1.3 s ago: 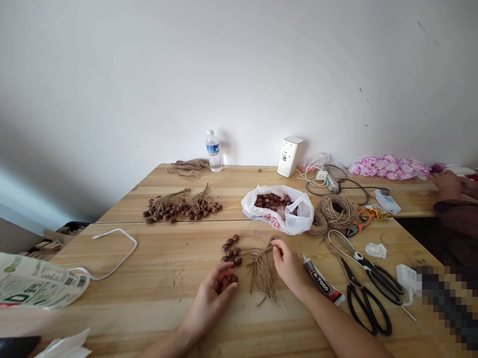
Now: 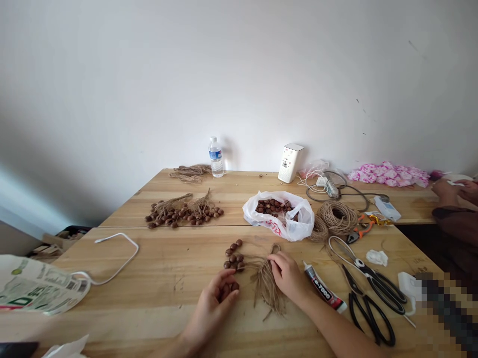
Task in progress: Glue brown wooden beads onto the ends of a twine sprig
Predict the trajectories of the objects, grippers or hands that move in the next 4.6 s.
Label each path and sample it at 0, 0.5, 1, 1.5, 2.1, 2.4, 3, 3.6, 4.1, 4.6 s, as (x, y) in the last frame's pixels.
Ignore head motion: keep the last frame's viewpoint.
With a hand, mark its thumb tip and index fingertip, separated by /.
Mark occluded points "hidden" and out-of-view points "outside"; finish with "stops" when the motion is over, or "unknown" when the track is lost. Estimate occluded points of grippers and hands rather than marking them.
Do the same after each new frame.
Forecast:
right hand: (275, 261)/(266, 260) (274, 262)/(265, 261) (274, 262)/(265, 261) (274, 262)/(265, 260) (274, 263)/(265, 260) (274, 263)/(265, 261) (274, 263)/(265, 261) (274, 262)/(265, 259) (277, 233)/(270, 218) (265, 230)/(248, 228)

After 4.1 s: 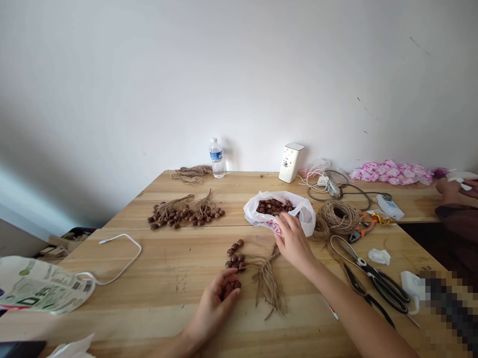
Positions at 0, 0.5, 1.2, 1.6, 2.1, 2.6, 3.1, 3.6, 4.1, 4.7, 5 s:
left hand: (238, 288)/(237, 272) (237, 288)/(237, 272) (238, 288)/(238, 272) (237, 286)/(235, 271) (237, 287)/(236, 270) (232, 284)/(239, 276) (236, 293)/(238, 300) (242, 314)/(223, 337) (242, 304)/(222, 324) (242, 299)/(222, 319) (242, 300)/(223, 319)
right hand: (278, 233)/(271, 219) (267, 230)/(250, 229) (270, 244)/(260, 244) (269, 278)/(261, 266) (270, 275)/(262, 267) (270, 276)/(262, 268) (271, 282)/(264, 283) (275, 217)/(271, 215) (263, 217)/(264, 212) (269, 214)/(270, 209) (271, 218)/(270, 216)

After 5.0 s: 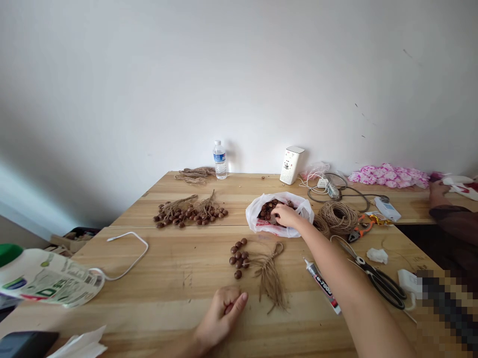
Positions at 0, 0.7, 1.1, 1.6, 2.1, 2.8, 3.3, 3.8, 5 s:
hollow brown bead half: hidden (273, 230) (271, 240) (269, 259) (253, 301) (250, 297) stops
left hand: (246, 293)/(228, 311) (247, 293)/(229, 310) (248, 294)/(229, 312) (248, 294)/(247, 297) (253, 300)/(258, 286) (255, 301)/(259, 295) (250, 294)/(256, 306) (251, 293)/(256, 294) (255, 308)/(257, 292)
right hand: (273, 218)/(272, 216) (275, 234)/(272, 233) (270, 229)/(273, 227) (264, 263)/(260, 258) (260, 307)/(251, 298) (254, 302)/(251, 295) (256, 303)/(248, 298) (255, 299)/(249, 294) (256, 303)/(251, 295)

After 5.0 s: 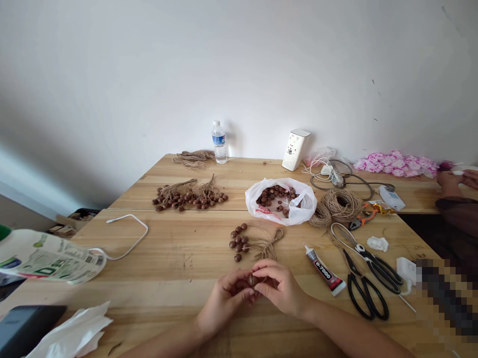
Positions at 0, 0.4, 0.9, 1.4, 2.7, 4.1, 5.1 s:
B-7000 glue tube: (325, 271) (325, 271) (325, 271) (325, 271) (325, 271) (312, 264) (275, 255)
hollow brown bead half: (250, 280) (251, 282) (250, 282) (251, 284) (253, 292) (252, 280) (252, 282)
hollow brown bead half: (254, 280) (254, 282) (255, 282) (255, 284) (258, 291) (283, 256) hidden
left hand: (255, 291)/(257, 276) (252, 291)/(252, 278) (253, 292)/(257, 287) (252, 292)/(259, 282) (256, 302)/(258, 294) (251, 286)/(256, 271) (252, 287)/(252, 276)
right hand: (257, 286)/(251, 279) (255, 290)/(250, 284) (258, 288)/(252, 282) (258, 287)/(251, 285) (260, 298)/(257, 292) (314, 257)/(306, 253) (268, 263)/(267, 267)

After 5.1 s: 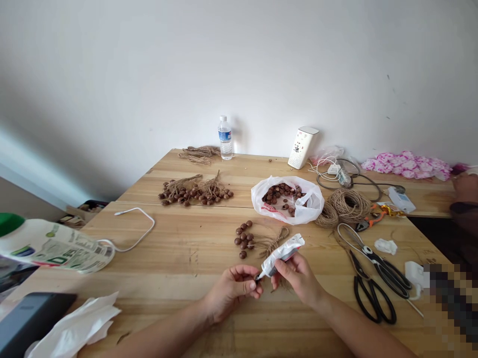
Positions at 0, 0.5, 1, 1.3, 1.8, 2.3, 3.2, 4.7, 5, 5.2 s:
right hand: (275, 262)/(273, 266) (275, 260)/(275, 263) (276, 260)/(275, 264) (275, 262)/(275, 265) (276, 262)/(278, 264) (279, 263)/(279, 265) (277, 267)/(276, 269) (272, 272)/(267, 277) stops

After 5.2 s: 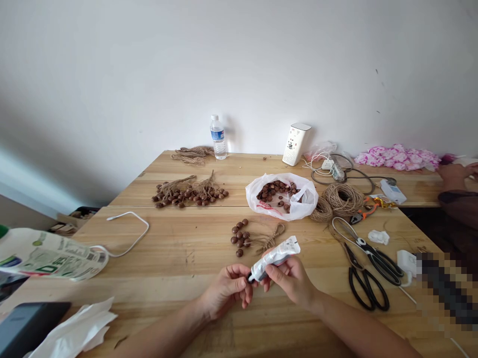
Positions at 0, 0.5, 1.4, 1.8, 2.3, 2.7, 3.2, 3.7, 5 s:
B-7000 glue tube: (274, 258) (274, 257) (278, 253) (279, 253) (280, 253) (281, 251) (280, 256) (284, 252) (320, 269)
hollow brown bead half: (250, 277) (250, 277) (252, 276) (252, 276) (252, 276) (251, 276) (252, 277) (251, 275) (249, 266)
left hand: (246, 281)/(250, 277) (247, 281)/(251, 278) (247, 277)/(250, 272) (248, 278)/(252, 270) (249, 278)/(252, 271) (248, 278)/(252, 270) (250, 278)/(253, 273) (248, 277)/(251, 270) (246, 269)/(248, 262)
right hand: (266, 268)/(261, 276) (266, 266)/(261, 273) (269, 261)/(267, 267) (270, 261)/(268, 266) (270, 262)/(267, 267) (272, 260)/(270, 265) (269, 265)/(268, 256) (273, 261)/(271, 253) (328, 254)/(311, 253)

